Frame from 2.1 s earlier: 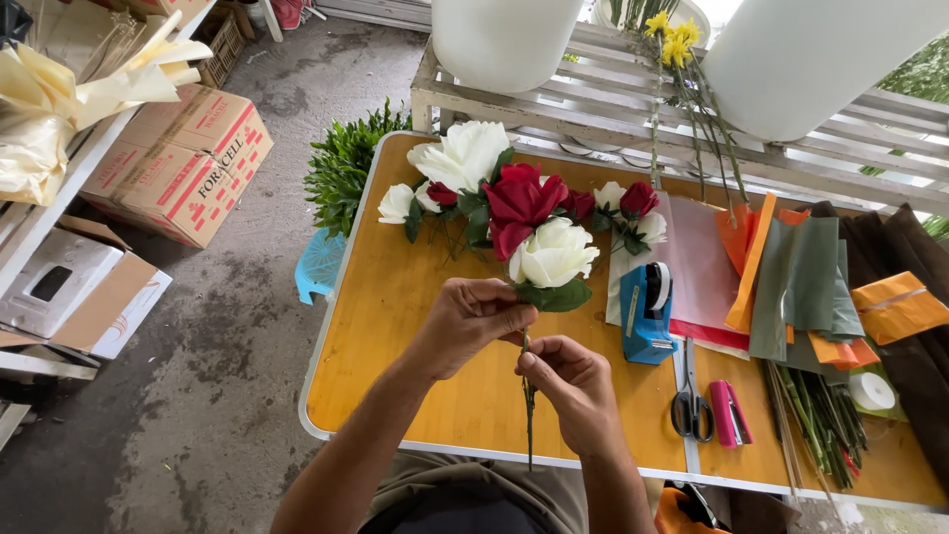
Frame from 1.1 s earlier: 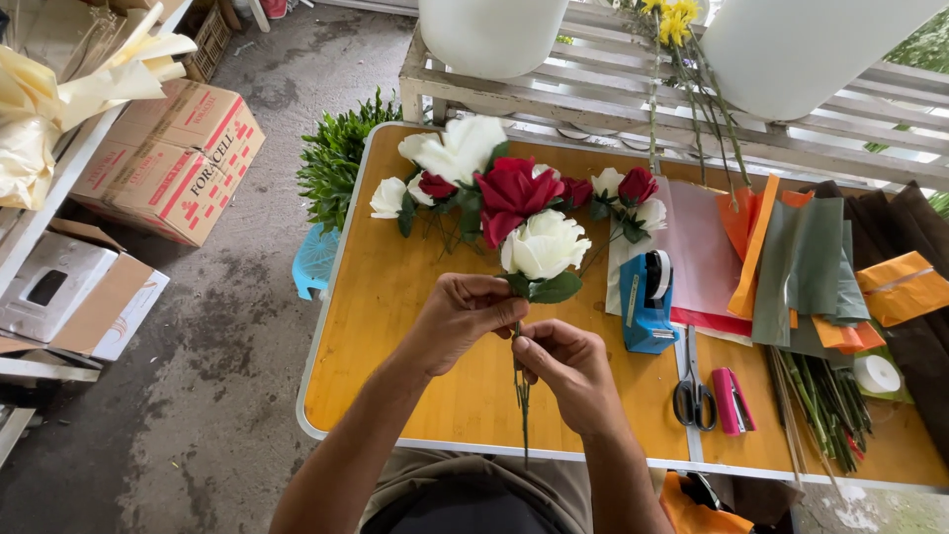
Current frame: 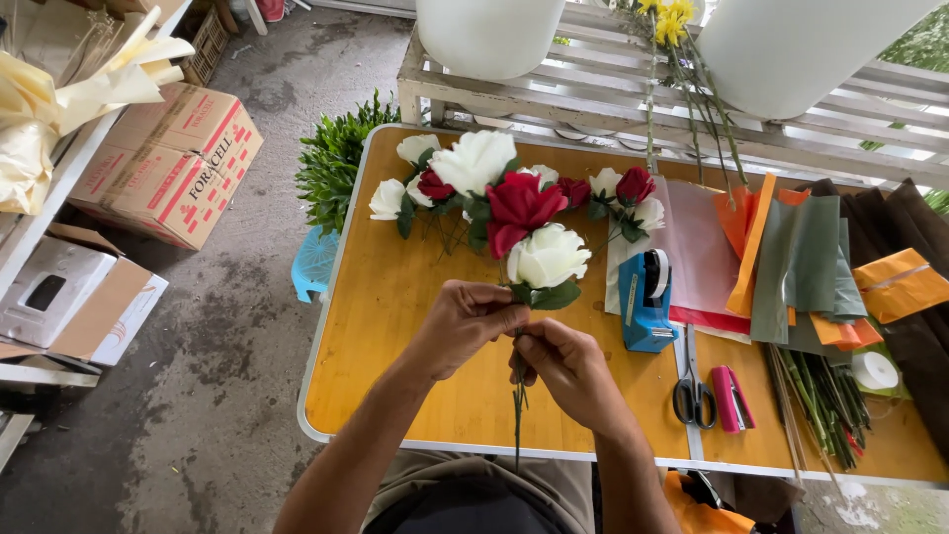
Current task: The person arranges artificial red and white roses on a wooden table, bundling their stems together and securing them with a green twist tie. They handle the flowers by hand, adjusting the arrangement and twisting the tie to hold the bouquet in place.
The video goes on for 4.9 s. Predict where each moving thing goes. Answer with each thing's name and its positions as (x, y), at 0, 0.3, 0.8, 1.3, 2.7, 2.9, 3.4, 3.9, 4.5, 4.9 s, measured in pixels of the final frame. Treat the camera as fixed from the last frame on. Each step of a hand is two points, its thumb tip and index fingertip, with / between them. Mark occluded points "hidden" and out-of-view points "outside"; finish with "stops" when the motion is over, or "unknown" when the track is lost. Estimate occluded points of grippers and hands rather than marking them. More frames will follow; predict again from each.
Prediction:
bunch of red and white roses: (519, 217) (508, 220) (516, 232) (509, 238) (505, 236) (512, 236) (508, 231) (471, 224) (396, 261) (401, 263)
left hand: (538, 312)/(535, 301) (531, 312)/(531, 315) (536, 333)/(540, 323) (519, 334)/(526, 336) (518, 328)/(529, 329) (520, 326)/(530, 328) (518, 324)/(524, 337) (497, 323)/(503, 317) (450, 348)/(448, 331) (443, 348)/(444, 333)
right hand: (520, 340)/(506, 346) (523, 341)/(509, 338) (532, 359)/(528, 353) (514, 370)/(519, 356) (513, 366)/(505, 357) (513, 366)/(504, 357) (507, 360)/(500, 349) (490, 361)/(480, 352) (454, 381)/(448, 375) (445, 390)/(441, 383)

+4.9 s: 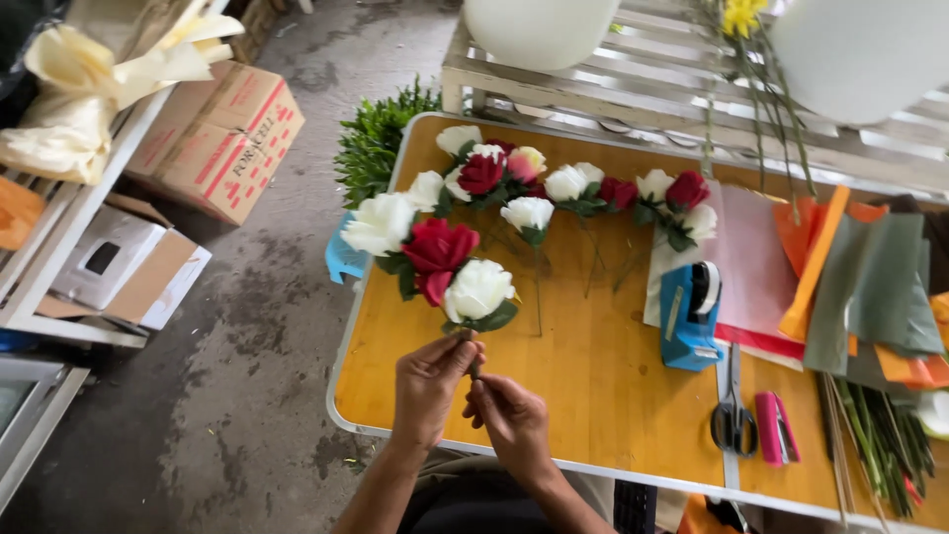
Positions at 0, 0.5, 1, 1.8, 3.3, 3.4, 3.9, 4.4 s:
bunch of red and white roses: (437, 258) (448, 253) (409, 274) (327, 233) (381, 294) (379, 294) (384, 279) (393, 203)
single red rose: (480, 174) (480, 174) (480, 174) (480, 174) (480, 174) (480, 174) (480, 174) (575, 234)
single small white rose: (526, 214) (526, 214) (526, 214) (526, 214) (581, 202) (596, 202) (622, 229) (622, 229)
left hand: (475, 349)/(477, 333) (483, 346)/(488, 344) (465, 364)/(467, 353) (409, 310)/(411, 297) (437, 372)/(441, 361) (435, 371)/(437, 359) (444, 360)/(444, 349) (456, 296)/(456, 277)
right hand: (474, 390)/(470, 383) (484, 389)/(480, 381) (468, 397)/(464, 392) (500, 373)/(494, 360) (573, 300)/(574, 288) (587, 301)/(587, 287) (529, 244)/(530, 241) (539, 342)/(538, 323)

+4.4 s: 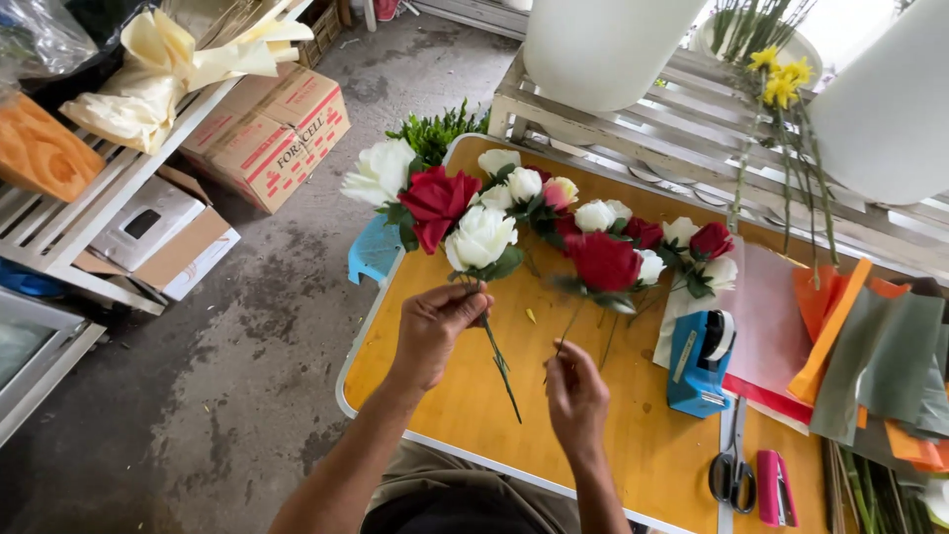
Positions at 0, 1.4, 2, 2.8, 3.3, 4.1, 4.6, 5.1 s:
bunch of red and white roses: (439, 208) (514, 181) (502, 164) (522, 183) (523, 184) (503, 185) (532, 191) (528, 191)
single red rose: (602, 263) (583, 295) (675, 277) (594, 288) (582, 292) (645, 273) stops
left hand: (483, 302)/(485, 285) (540, 298)/(549, 279) (536, 285)/(540, 266) (548, 303)/(555, 282) (547, 306)/(553, 285) (546, 297)/(545, 286) (553, 305)/(552, 297) (553, 309)/(554, 298)
right hand: (552, 364)/(553, 344) (556, 383)/(561, 353) (610, 373)/(612, 350) (562, 371)/(569, 351) (557, 366)/(558, 349) (587, 349)/(573, 343) (562, 344)/(547, 351) (603, 361)/(604, 344)

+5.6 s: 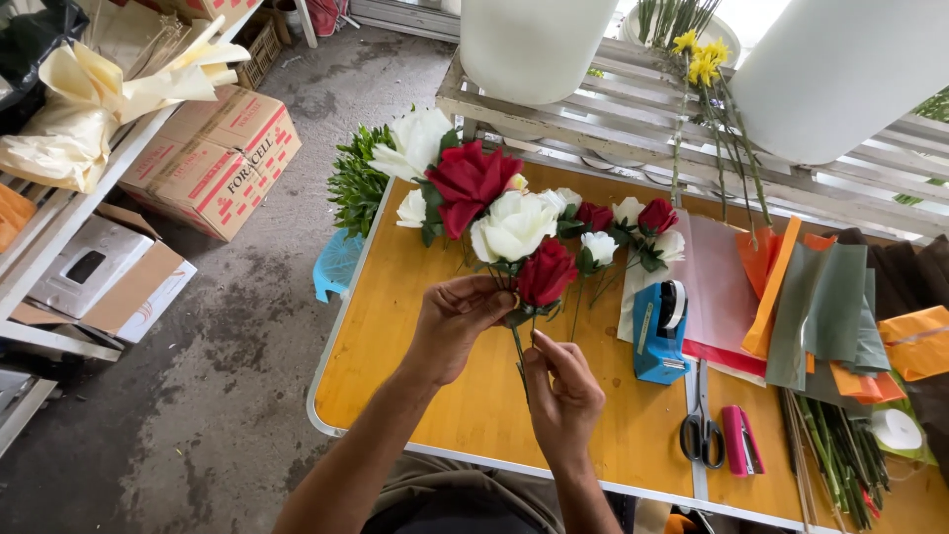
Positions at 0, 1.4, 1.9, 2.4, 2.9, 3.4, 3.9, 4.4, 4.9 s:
bunch of red and white roses: (472, 187) (468, 202) (467, 201) (470, 201) (459, 188) (450, 201) (505, 243) (559, 301) (560, 316)
single red rose: (544, 274) (560, 299) (561, 298) (531, 297) (577, 278) (538, 284) stops
left hand: (510, 301)/(516, 287) (512, 304)/(515, 289) (510, 304)/(512, 290) (505, 302)/(511, 294) (503, 286)/(504, 274) (500, 290)/(497, 279) (551, 329)/(550, 319) (627, 382)/(624, 375) (635, 376)/(628, 373)
right hand: (529, 356)/(534, 334) (546, 351)/(550, 342) (553, 359)/(558, 353) (529, 356)/(528, 354) (550, 344)/(550, 333) (555, 318)/(564, 311) (553, 348)/(545, 344) (631, 392)/(618, 398) (705, 378)/(695, 373)

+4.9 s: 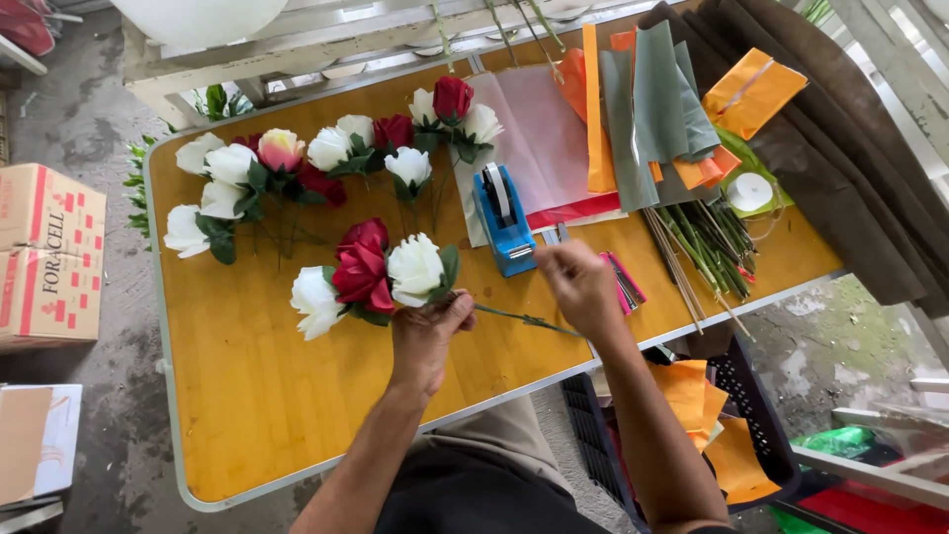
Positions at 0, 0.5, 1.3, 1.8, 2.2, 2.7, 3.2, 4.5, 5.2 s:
bunch of red and white roses: (366, 277) (374, 278) (416, 269) (412, 269) (411, 268) (419, 269) (417, 278) (419, 255) (409, 263)
left hand: (470, 295)/(468, 293) (478, 282)/(473, 280) (510, 256)/(501, 254) (507, 255)/(499, 253) (509, 251)/(502, 248) (518, 254)/(511, 250) (516, 252)/(508, 256) (519, 251)/(514, 261) (509, 254)/(507, 263)
right hand: (538, 258)/(529, 257) (517, 237)/(515, 237) (519, 221)/(515, 230) (527, 253)/(545, 250) (527, 266)/(542, 282) (528, 267)/(542, 287) (522, 272)/(534, 289) (549, 280)/(554, 291) (552, 253)/(549, 239)

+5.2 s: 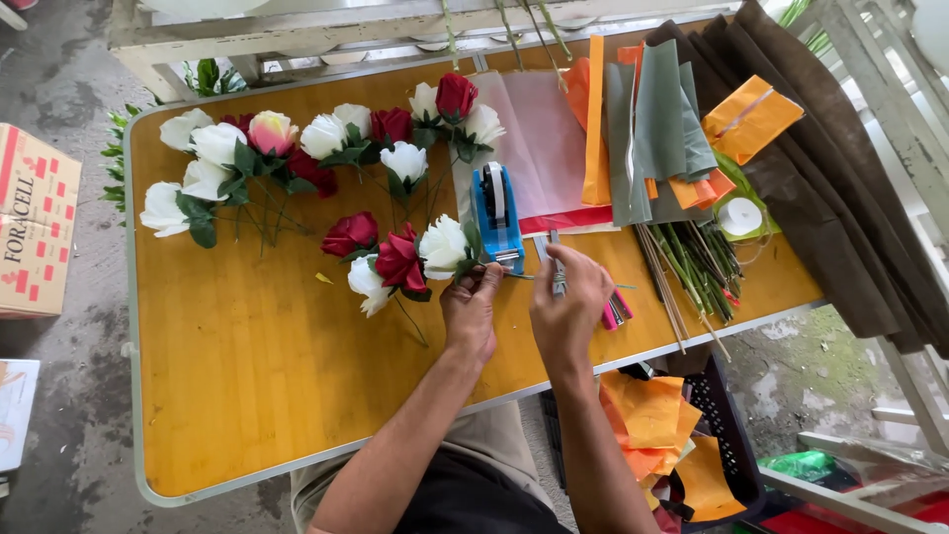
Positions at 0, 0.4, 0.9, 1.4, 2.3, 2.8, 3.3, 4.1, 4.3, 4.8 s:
bunch of red and white roses: (400, 260) (378, 234) (377, 246) (384, 253) (391, 248) (364, 257) (328, 265) (263, 281) (221, 287) (144, 303)
blue tape dispenser: (497, 215) (497, 215) (488, 198) (488, 198) (488, 196) (487, 203) stops
left hand: (502, 258)/(499, 267) (480, 235)/(475, 244) (479, 244)/(472, 253) (484, 252)/(479, 256) (484, 249)/(478, 258) (487, 261)/(482, 270) (455, 261)/(455, 265) (390, 273)/(385, 274) (354, 279)/(354, 276) (306, 277)/(309, 279)
right hand: (547, 261)/(545, 246) (517, 286)/(521, 266) (497, 247)/(496, 217) (492, 248)/(486, 237) (497, 249)/(485, 254) (498, 273)/(489, 266) (470, 269)/(464, 265) (434, 277)/(412, 274) (422, 310)/(416, 292) (327, 328)/(346, 323)

